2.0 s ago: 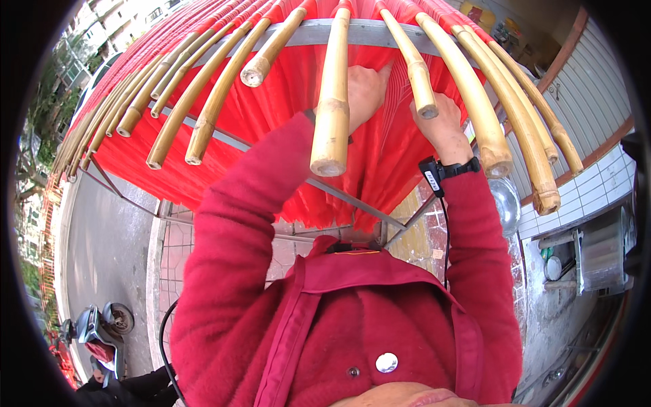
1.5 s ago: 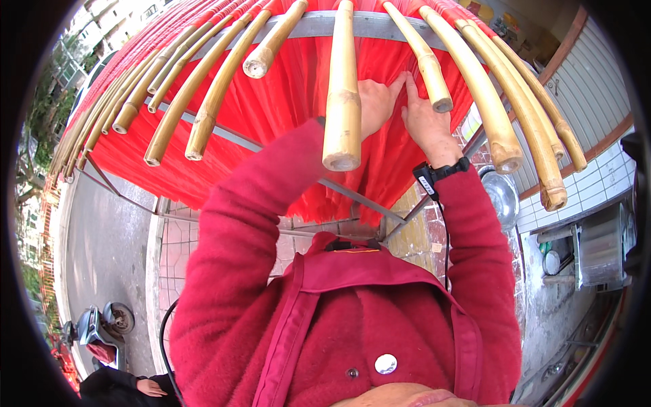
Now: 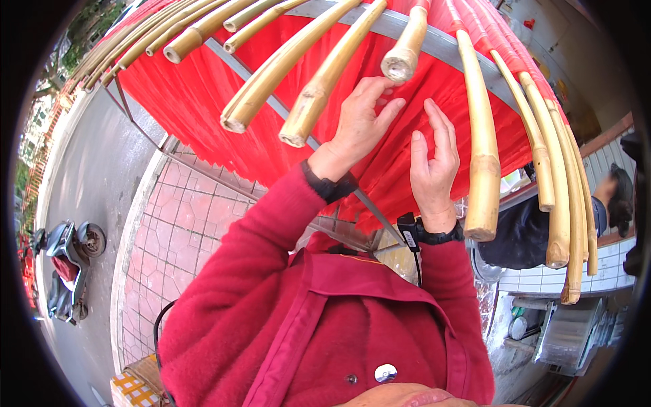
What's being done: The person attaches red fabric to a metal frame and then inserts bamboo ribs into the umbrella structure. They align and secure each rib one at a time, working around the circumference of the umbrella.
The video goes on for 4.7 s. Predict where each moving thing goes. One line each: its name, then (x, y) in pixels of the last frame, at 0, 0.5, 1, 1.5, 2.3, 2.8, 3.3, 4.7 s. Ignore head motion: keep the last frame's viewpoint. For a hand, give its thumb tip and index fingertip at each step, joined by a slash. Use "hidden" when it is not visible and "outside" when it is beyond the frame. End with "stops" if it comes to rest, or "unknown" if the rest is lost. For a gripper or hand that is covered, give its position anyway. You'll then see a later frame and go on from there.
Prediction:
left hand: (400, 103)/(401, 84) (391, 109)/(398, 91) (374, 101)/(379, 77) (341, 87)/(341, 69) (349, 118)/(350, 77) (304, 98)/(308, 62) (320, 90)/(329, 62) (321, 39)/(330, 27)
right hand: (419, 134)/(426, 104) (392, 106)/(400, 81) (383, 99)/(402, 72) (377, 102)/(381, 79) (356, 55)/(366, 42) (353, 62)/(374, 45) (306, 67)/(324, 39) (335, 53)/(354, 33)

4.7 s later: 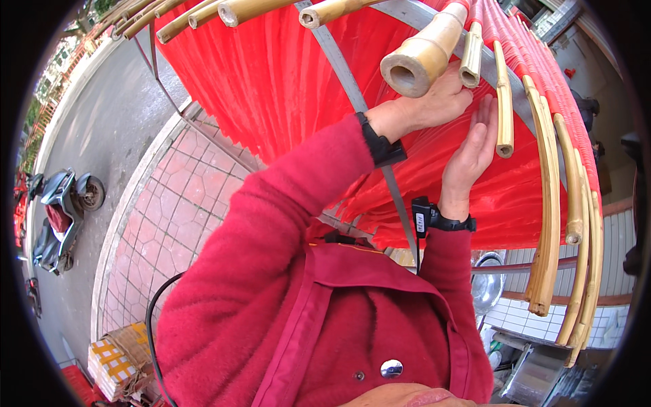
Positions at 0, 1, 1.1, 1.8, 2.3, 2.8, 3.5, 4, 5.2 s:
left hand: (466, 93)/(476, 82) (448, 109)/(462, 81) (445, 107)/(460, 79) (429, 93)/(446, 71) (443, 114)/(453, 84) (423, 117)/(437, 85) (428, 108)/(447, 73) (473, 89)/(480, 45) (491, 96)/(498, 48)
right hand: (482, 122)/(493, 99) (469, 96)/(481, 79) (471, 97)/(483, 80) (458, 108)/(474, 87) (450, 110)/(457, 90) (467, 119)/(473, 101) (456, 118)/(458, 99) (460, 118)/(475, 94) (435, 135)/(505, 106)

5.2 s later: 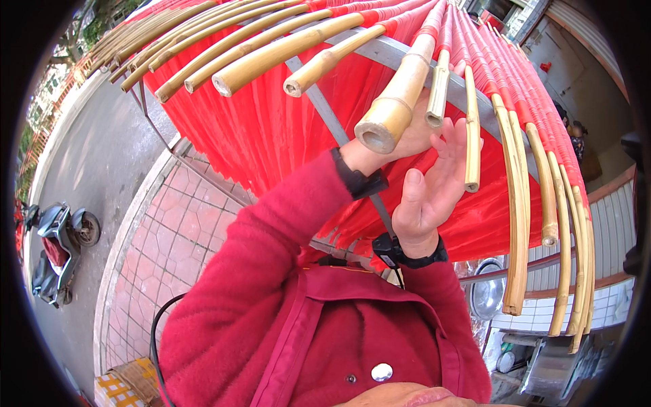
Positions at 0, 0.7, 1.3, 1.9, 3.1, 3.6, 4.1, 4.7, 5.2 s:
thin bamboo pole with red strands: (473, 128) (500, 138) stops
left hand: (462, 120)/(466, 73) (427, 105)/(433, 67) (418, 102)/(420, 81) (418, 128)/(420, 98) (385, 133)/(387, 97) (379, 128)/(384, 89) (394, 127)/(389, 87) (364, 66)/(378, 70) (358, 63)/(369, 64)
right hand: (410, 169)/(472, 133) (417, 131)/(440, 96) (440, 112)/(455, 94) (435, 130)/(435, 108) (430, 129)/(430, 111) (416, 127)/(418, 104) (409, 125)/(407, 105) (371, 93)/(375, 71) (399, 105)/(409, 89)

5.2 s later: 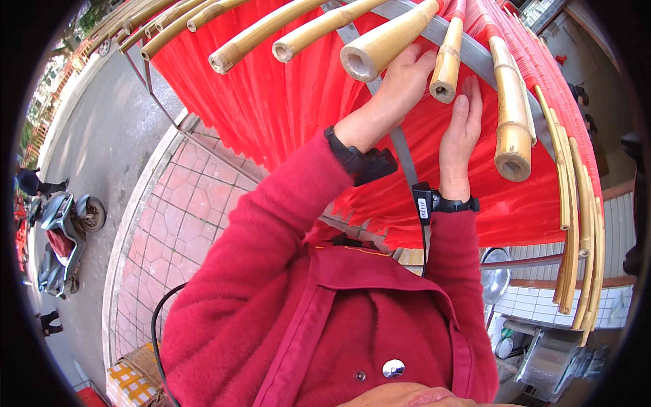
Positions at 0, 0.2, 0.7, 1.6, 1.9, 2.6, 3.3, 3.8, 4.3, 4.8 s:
short bamboo pole with red strands: (449, 59) (449, 59) (449, 59) (449, 59) (461, 55) (492, 85) stops
left hand: (431, 51)/(435, 52) (440, 60)/(426, 46) (441, 110)/(438, 76) (408, 93)/(420, 34) (434, 94)/(452, 25) (419, 121)/(451, 71) (373, 86)/(379, 68) (404, 75)/(405, 40) (406, 60)/(401, 27) (422, 41)/(414, 12)
right hand: (464, 100)/(467, 82) (458, 103)/(467, 86) (448, 96)/(451, 82) (407, 137)/(483, 81) (388, 125)/(502, 89) (418, 132)/(468, 93) (408, 86)/(417, 75) (411, 74)/(431, 45) (419, 65)/(438, 53) (426, 70)/(435, 57)

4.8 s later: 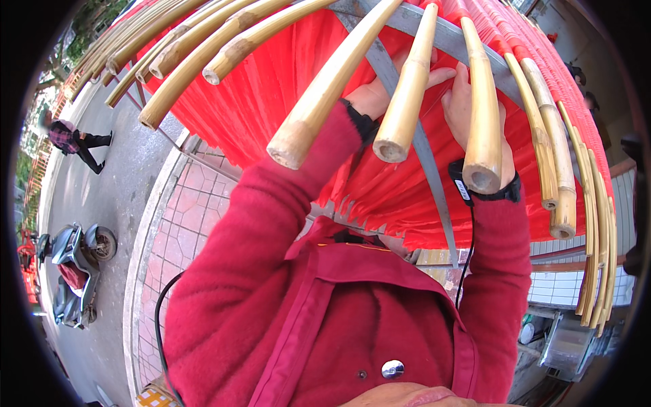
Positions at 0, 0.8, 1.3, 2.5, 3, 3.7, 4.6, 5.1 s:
left hand: (447, 58)/(435, 25) (441, 54)/(430, 26) (444, 62)/(432, 36) (370, 105)/(370, 99) (368, 106)/(369, 97) (355, 111)/(362, 95) (282, 75)/(278, 52) (284, 59)/(287, 54)
right hand: (451, 88)/(459, 73) (447, 116)/(459, 81) (440, 105)/(458, 70) (369, 115)/(390, 90) (385, 111)/(399, 87) (342, 134)/(356, 102) (323, 93)/(343, 65) (293, 67)/(311, 51)

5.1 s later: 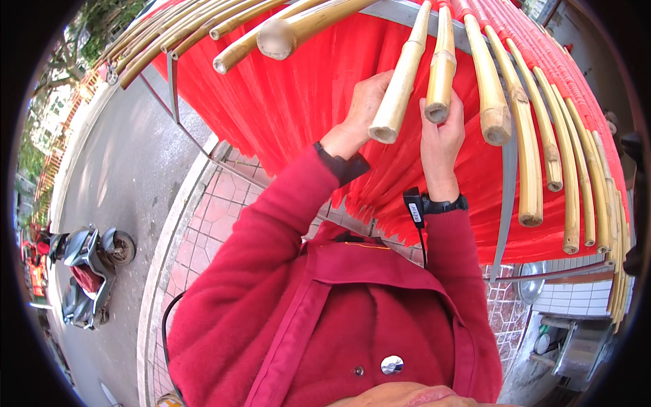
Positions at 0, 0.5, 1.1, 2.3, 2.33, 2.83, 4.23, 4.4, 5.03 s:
thick bamboo pole with red strands: (486, 77) (486, 77) (486, 77) (486, 77) (486, 77) (486, 77) (463, 79) stops
left hand: (410, 90)/(409, 83) (384, 75)/(380, 71) (399, 90)/(399, 78) (443, 75)/(434, 60) (441, 71)/(434, 59) (436, 71)/(429, 60) (436, 93)/(447, 63) (434, 80)/(454, 52) (451, 39)/(463, 13)
right hand: (424, 103)/(439, 88) (452, 116)/(455, 108) (438, 119)/(442, 109) (444, 91)/(460, 83) (449, 89)/(458, 84) (458, 92)/(464, 86) (447, 103)/(467, 72) (446, 85)/(460, 59) (452, 77)/(462, 64)

